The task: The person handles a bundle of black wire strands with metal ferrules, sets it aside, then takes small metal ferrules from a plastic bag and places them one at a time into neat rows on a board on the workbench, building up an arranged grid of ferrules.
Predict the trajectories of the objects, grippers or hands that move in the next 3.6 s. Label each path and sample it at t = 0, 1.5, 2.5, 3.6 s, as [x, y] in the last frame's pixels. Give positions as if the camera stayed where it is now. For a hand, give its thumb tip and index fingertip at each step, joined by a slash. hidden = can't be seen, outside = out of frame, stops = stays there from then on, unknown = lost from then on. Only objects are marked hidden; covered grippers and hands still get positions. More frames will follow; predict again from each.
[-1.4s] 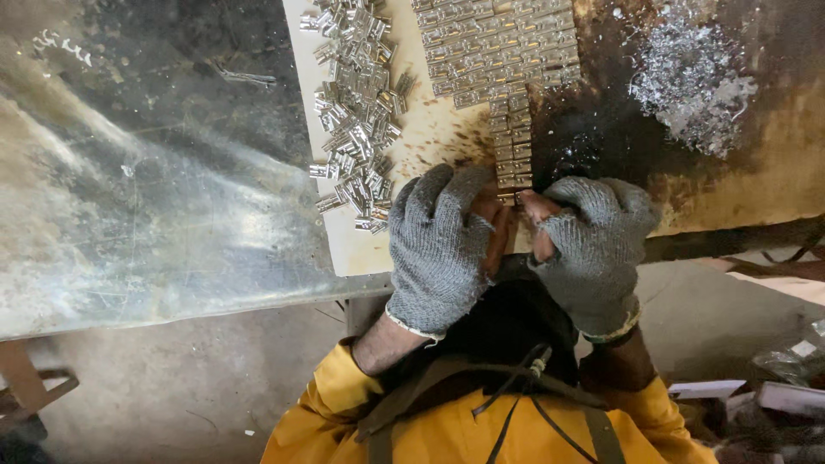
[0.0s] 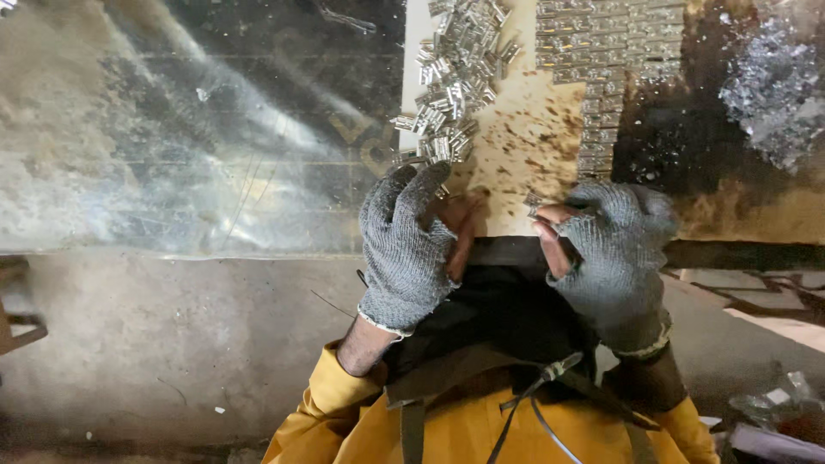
small metal ferrule: [534, 202] [603, 190] stops
small metal ferrule: hidden [447, 202] [457, 199] [570, 219]
left hand: [470, 228]/[466, 200] [561, 221]/[560, 202] [427, 235]/[404, 191] [486, 231]/[485, 225]
right hand: [540, 225]/[542, 205] [589, 216]/[592, 200] [491, 233]/[479, 205] [574, 236]/[580, 218]

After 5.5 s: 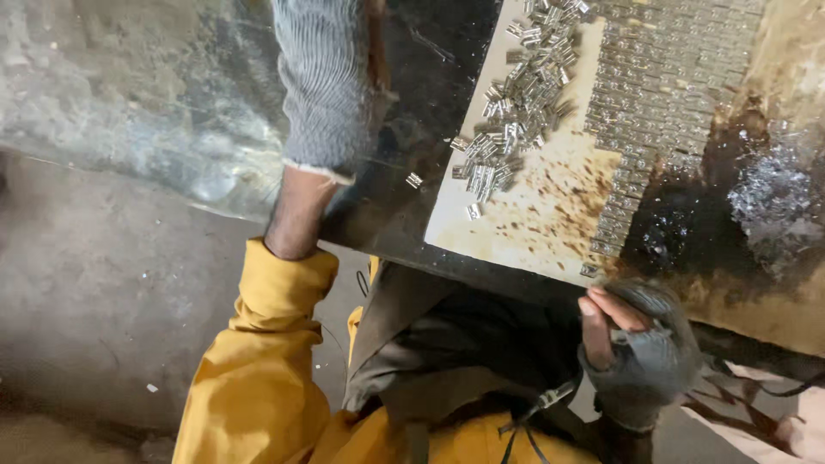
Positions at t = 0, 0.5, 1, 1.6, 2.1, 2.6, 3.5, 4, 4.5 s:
small metal ferrule: [589, 271] [589, 271] [589, 271] [606, 273] [602, 265] [606, 263] hidden hidden hidden
small metal ferrule: hidden hidden hidden hidden [471, 231] [471, 231] [488, 237] [523, 258] [529, 263]
small metal ferrule: hidden hidden hidden hidden hidden hidden [515, 207] [550, 259] [588, 276]
right hand: [586, 295]/[596, 291] [565, 294]/[572, 292] [612, 295]/[621, 286] [586, 296]/[596, 279] [586, 294]/[593, 273] [591, 288]/[599, 269] [515, 242]/[517, 218] [542, 275]/[553, 260] [571, 309]/[568, 279]

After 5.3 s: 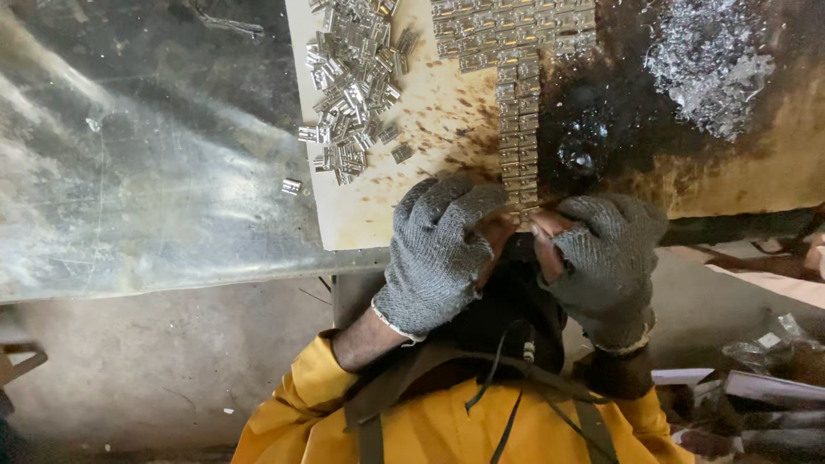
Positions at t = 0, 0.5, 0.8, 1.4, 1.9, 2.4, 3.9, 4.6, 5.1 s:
left hand: [483, 253]/[486, 232] [507, 230]/[496, 226] [457, 228]/[434, 191] [402, 207]/[388, 170] [482, 228]/[454, 219] [485, 240]/[474, 230] [392, 197]/[323, 151] [403, 169]/[373, 111] [420, 229]/[402, 225]
right hand: [535, 231]/[540, 217] [539, 229]/[541, 210] [541, 234]/[548, 223] [471, 240]/[476, 231] [547, 232]/[548, 221] [545, 246]/[536, 224] [492, 198]/[489, 176] [466, 187]/[474, 176] [493, 175]/[508, 171]

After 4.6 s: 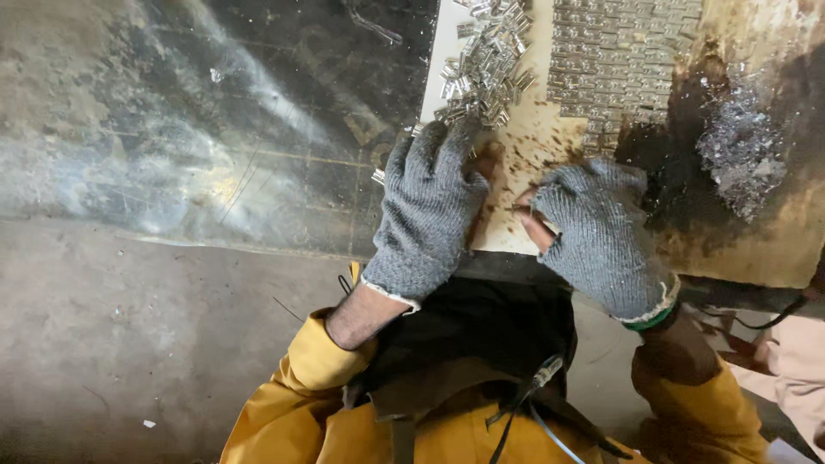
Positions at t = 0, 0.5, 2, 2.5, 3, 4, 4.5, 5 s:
small metal ferrule: hidden hidden hidden hidden hidden [464, 187] [513, 195] [505, 212]
left hand: [477, 186]/[472, 130] [480, 243]/[469, 234] [461, 234]/[441, 210] [472, 228]/[438, 252] [480, 242]/[444, 267] [450, 208]/[419, 157] [493, 227]/[476, 198] [499, 242]/[470, 242]
right hand: [525, 215]/[535, 207] [554, 209]/[567, 208] [497, 196]/[498, 188] [508, 209]/[520, 199] [521, 222]/[538, 211] [503, 193]/[514, 176] [529, 204]/[528, 191] [519, 213]/[536, 199]

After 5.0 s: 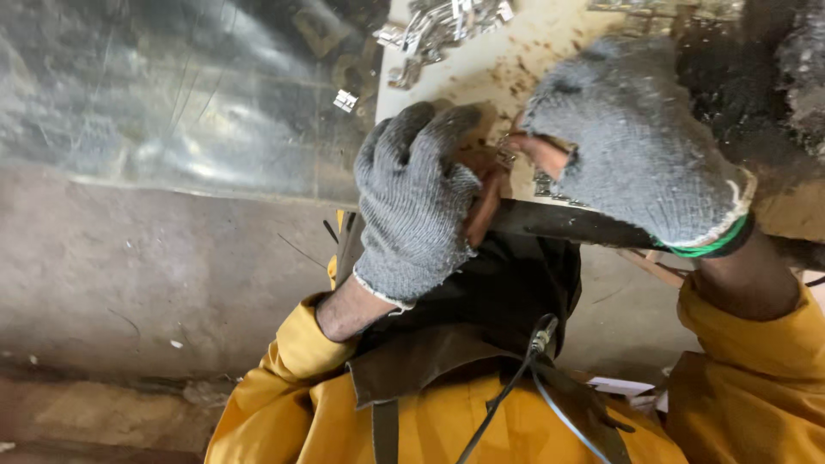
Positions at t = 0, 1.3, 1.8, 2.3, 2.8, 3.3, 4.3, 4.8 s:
small metal ferrule: hidden [432, 138] [486, 119] [512, 120] [498, 148] hidden hidden hidden
small metal ferrule: hidden hidden hidden hidden [408, 95] [408, 95] [428, 151] [447, 148]
left hand: [496, 184]/[460, 183] [441, 162]/[403, 119] [452, 174]/[433, 164] [470, 173]/[444, 160] [475, 188]/[463, 136] [505, 182]/[473, 133] [438, 163]/[414, 148] [451, 167]/[420, 154]
right hand: [525, 147]/[548, 129] [488, 120]/[513, 106] [505, 136]/[519, 107] [526, 138]/[535, 122] [514, 156]/[526, 141] [542, 158]/[552, 136] [507, 146]/[504, 128] [494, 143]/[509, 122]

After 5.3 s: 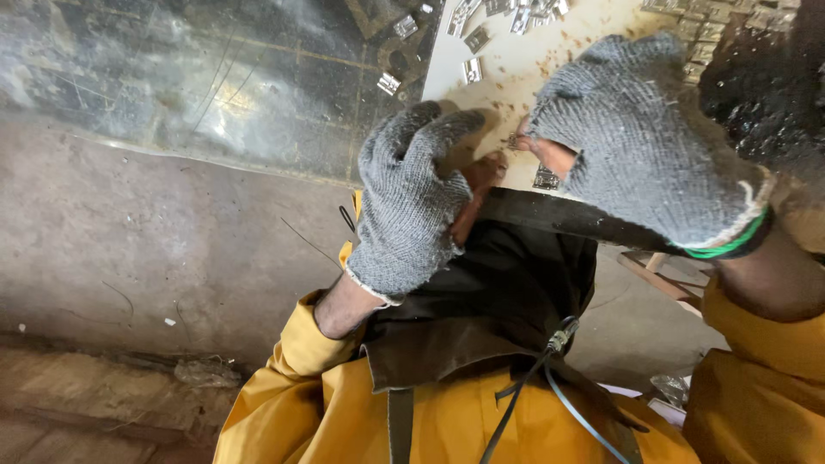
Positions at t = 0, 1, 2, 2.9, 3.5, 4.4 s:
small metal ferrule: [472, 70] [497, 102] [509, 157] hidden hidden hidden
small metal ferrule: hidden hidden hidden [478, 20] [469, 150] [496, 167]
left hand: [498, 170]/[476, 152] [479, 128]/[457, 112] [497, 185]/[474, 159] [465, 120]/[449, 93] [473, 155]/[446, 150] [479, 184]/[467, 144]
right hand: [538, 145]/[564, 133] [529, 121]/[546, 98] [531, 163]/[563, 147] [515, 131]/[531, 99] [498, 151]/[534, 136] [516, 158]/[542, 133]

